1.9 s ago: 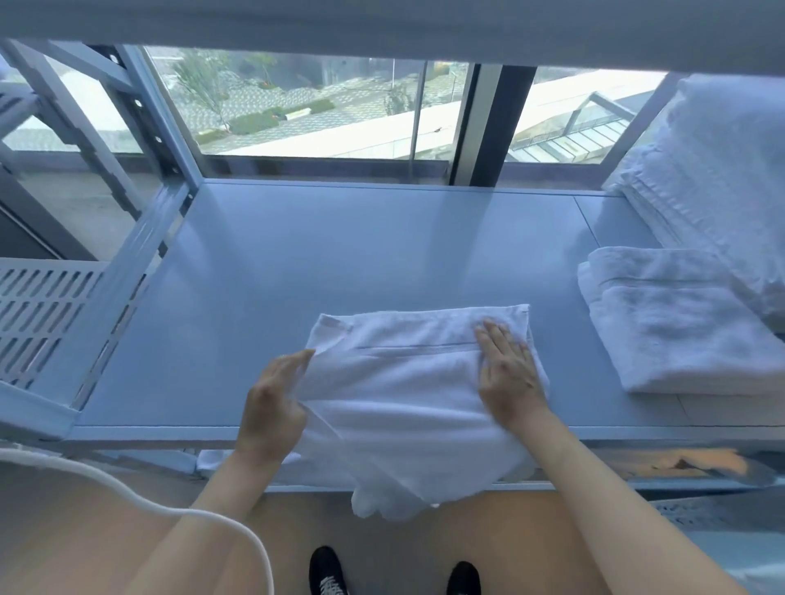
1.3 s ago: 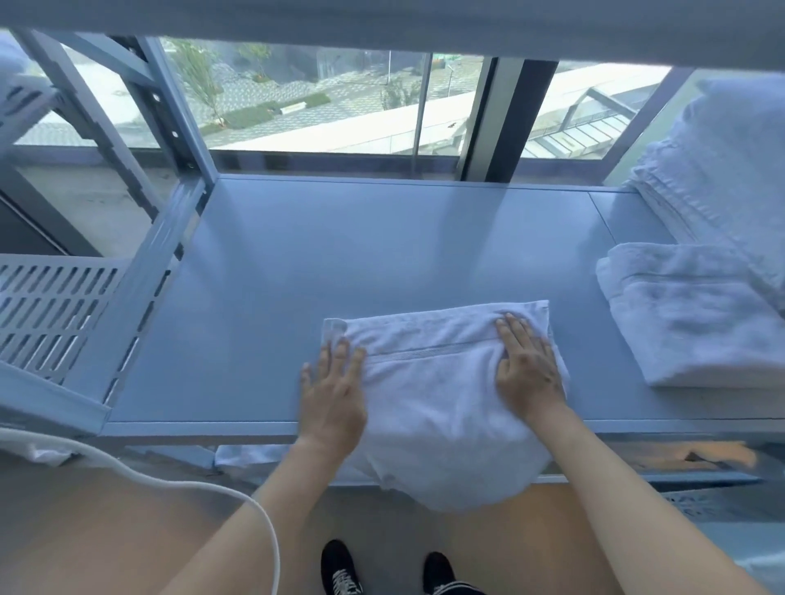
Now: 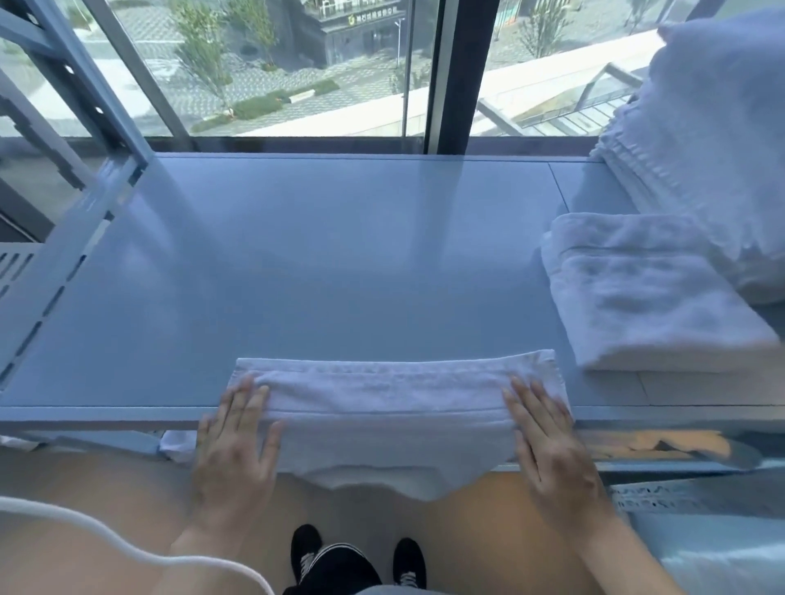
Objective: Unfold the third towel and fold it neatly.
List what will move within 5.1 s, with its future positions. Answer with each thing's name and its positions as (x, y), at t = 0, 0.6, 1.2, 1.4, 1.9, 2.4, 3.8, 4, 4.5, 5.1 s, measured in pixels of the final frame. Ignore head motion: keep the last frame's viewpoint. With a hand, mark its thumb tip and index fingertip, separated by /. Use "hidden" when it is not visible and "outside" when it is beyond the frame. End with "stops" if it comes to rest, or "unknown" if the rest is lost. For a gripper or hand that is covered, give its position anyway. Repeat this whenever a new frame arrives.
white towel: (395, 423) (393, 389) (393, 414) (391, 406) (399, 364) (394, 363) (386, 347) (389, 348) (388, 327) (391, 322)
left hand: (277, 424)/(265, 386) (293, 349)/(275, 319) (273, 389)/(262, 352) (278, 380)/(263, 346) (308, 291)/(289, 266) (381, 384)/(368, 339) (353, 379)/(347, 336) (353, 387)/(345, 341) (360, 324)/(351, 287) (387, 340)/(385, 302)
right hand: (521, 433)/(509, 389) (488, 344)/(498, 306) (518, 414)/(515, 370) (498, 385)/(510, 341) (474, 284)/(488, 257) (462, 310)/(467, 272) (418, 352)/(424, 311) (452, 389)/(455, 345) (446, 322)/(450, 286) (443, 302)/(447, 268)

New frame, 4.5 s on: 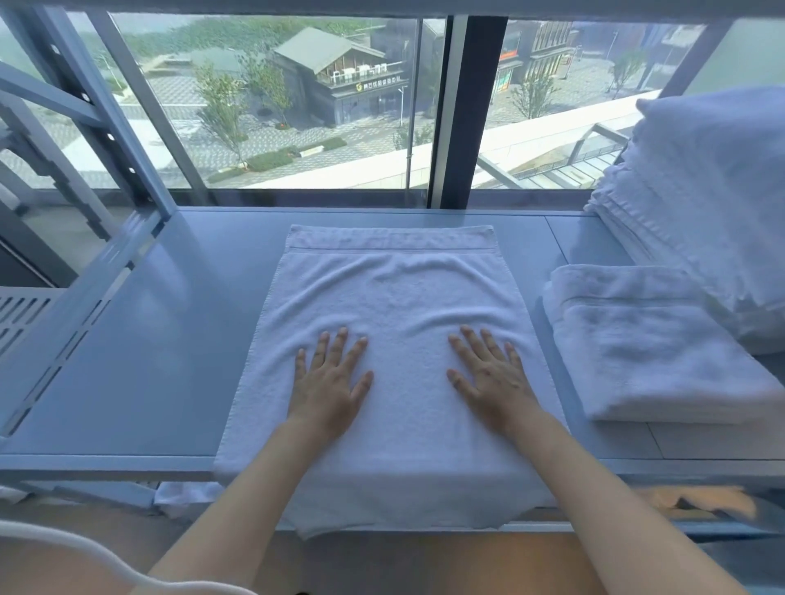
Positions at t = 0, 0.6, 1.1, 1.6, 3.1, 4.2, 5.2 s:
white towel: (395, 374) (397, 369) (396, 378) (399, 383) outside outside (403, 480)
left hand: (367, 371)/(359, 334) (395, 388)/(392, 349) (384, 433)/(381, 387) (354, 441)/(346, 394) outside outside (182, 437)/(215, 406)
right hand: (453, 370)/(455, 333) (448, 350)/(452, 316) (424, 372)/(423, 336) (468, 433)/(456, 390) outside outside (583, 390)/(560, 378)

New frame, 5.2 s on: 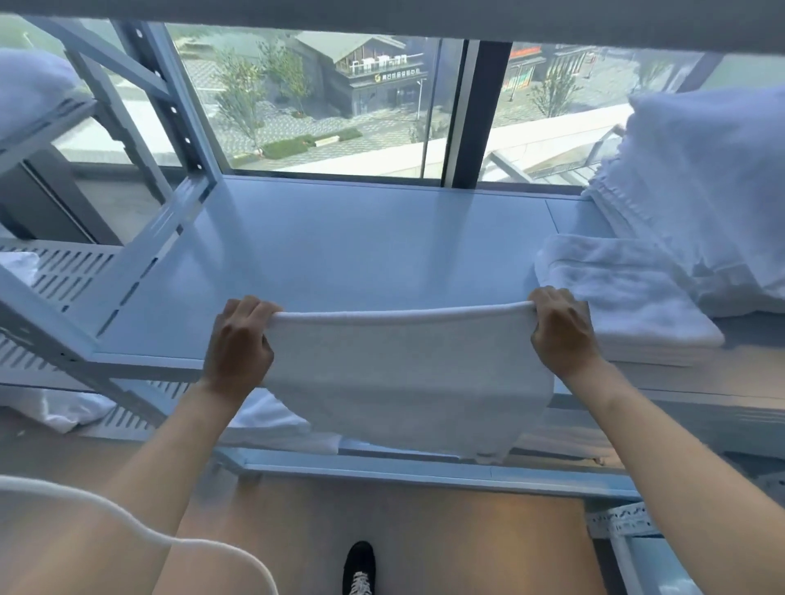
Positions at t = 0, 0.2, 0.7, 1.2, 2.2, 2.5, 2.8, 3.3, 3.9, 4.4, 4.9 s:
white towel: (411, 378) (396, 357) (379, 354) (380, 356) (384, 335) (386, 329) (384, 325) (384, 308) (382, 288) (383, 269) (382, 263)
left hand: (246, 336)/(270, 315) (263, 296)/(280, 282) (269, 313)/(285, 283) (275, 314)/(292, 285) (362, 307)/(360, 280) (359, 315)/(359, 289) (341, 381)/(338, 346) (352, 311)/(346, 286) (355, 333)/(355, 306) (359, 321)/(358, 291) (356, 320)/(362, 311)
right hand: (555, 321)/(538, 312) (534, 298)/(520, 294) (465, 320)/(450, 292) (416, 332)/(425, 301) (413, 303)/(419, 277) (422, 362)/(427, 328) (419, 358)/(424, 324) (416, 306)/(422, 278) (397, 320)/(404, 293) (385, 314)/(391, 286) (386, 323)/(378, 300)

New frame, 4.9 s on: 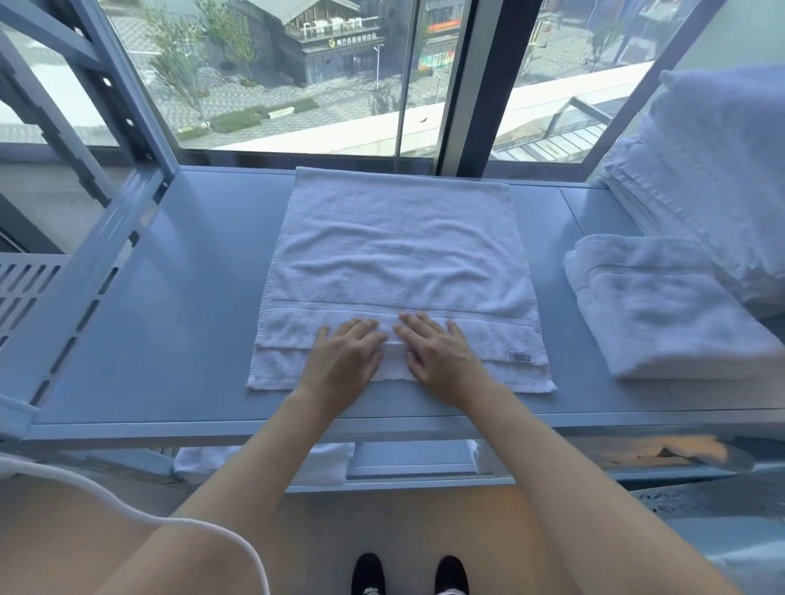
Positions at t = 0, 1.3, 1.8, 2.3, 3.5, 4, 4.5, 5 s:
white towel: (402, 280) (401, 295) (400, 285) (399, 285) (397, 308) (398, 331) (394, 356) (395, 357)
left hand: (376, 352)/(381, 339) (275, 373)/(288, 362) (262, 350)/(274, 339) (272, 377)/(285, 368) (335, 357)/(329, 321) (378, 333)/(371, 303) (357, 351)/(344, 346) (381, 342)/(377, 305)
right hand: (411, 353)/(398, 324) (538, 371)/(514, 350) (554, 348)/(531, 332) (549, 361)/(526, 344) (469, 343)/(474, 310) (431, 330)/(434, 300) (435, 375)/(437, 337) (469, 287)/(478, 263)

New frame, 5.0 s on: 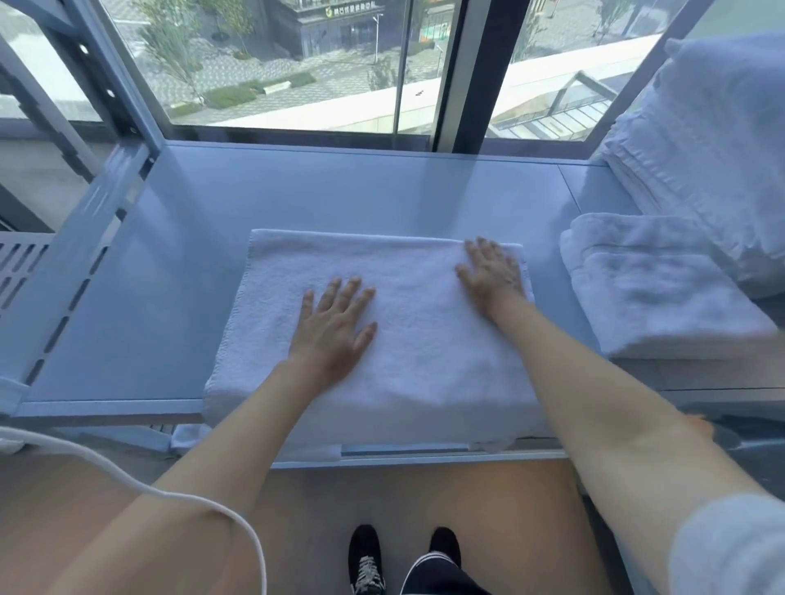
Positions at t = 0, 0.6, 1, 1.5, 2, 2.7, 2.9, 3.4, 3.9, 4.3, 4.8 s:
white towel: (386, 337) (392, 337) (388, 337) (386, 365) (383, 361) (374, 366) (377, 369) (389, 402) outside outside (346, 547)
left hand: (371, 322)/(367, 285) (338, 269)/(331, 241) (344, 310)/(341, 275) (342, 387)/(338, 342) (338, 369)/(335, 324) (307, 425)/(301, 361) (299, 427)/(298, 358) (245, 440)/(285, 409) outside outside (127, 530)/(186, 492)
right hand: (462, 267)/(471, 243) (413, 302)/(415, 270) (413, 301)/(412, 269) (420, 365)/(420, 323) (420, 358)/(418, 317) (465, 419)/(463, 343) (464, 417)/(465, 345) (526, 431)/(497, 394) outside/(598, 573) outside (549, 526)/(507, 491)

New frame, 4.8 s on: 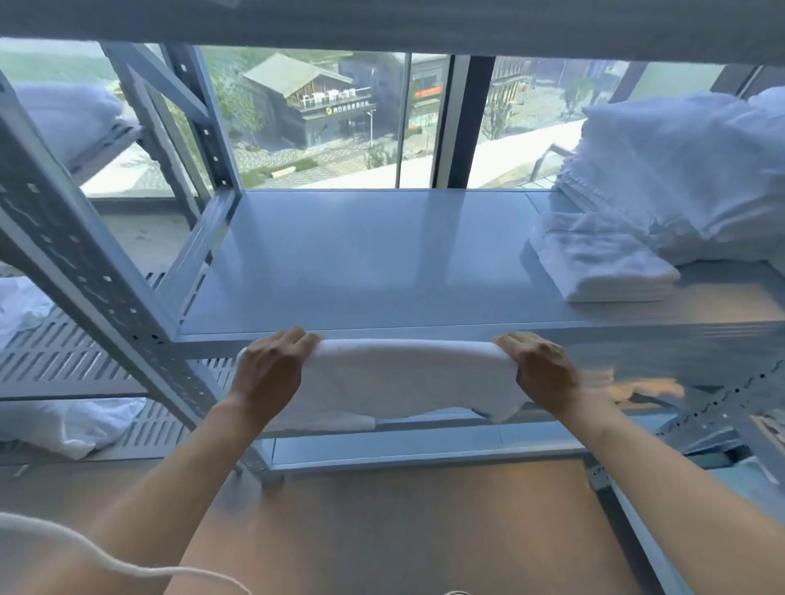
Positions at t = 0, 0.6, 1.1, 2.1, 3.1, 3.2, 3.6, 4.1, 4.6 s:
white towel: (405, 378) (425, 324) (429, 301) (421, 292) (422, 251) (423, 243) (421, 275) stops
left hand: (284, 357)/(311, 345) (328, 282)/(338, 279) (391, 290)/(395, 275) (420, 341)/(425, 311) (337, 194)/(350, 194) (333, 179)/(346, 169) (333, 318)/(354, 294) (394, 278)/(392, 263) (367, 268)/(355, 250)
right hand: (528, 366)/(500, 350) (519, 285)/(499, 282) (467, 288)/(459, 273) (447, 340)/(440, 298) (500, 186)/(494, 191) (508, 167)/(497, 163) (524, 293)/(497, 278) (465, 282)/(456, 264) (469, 255)/(472, 237)

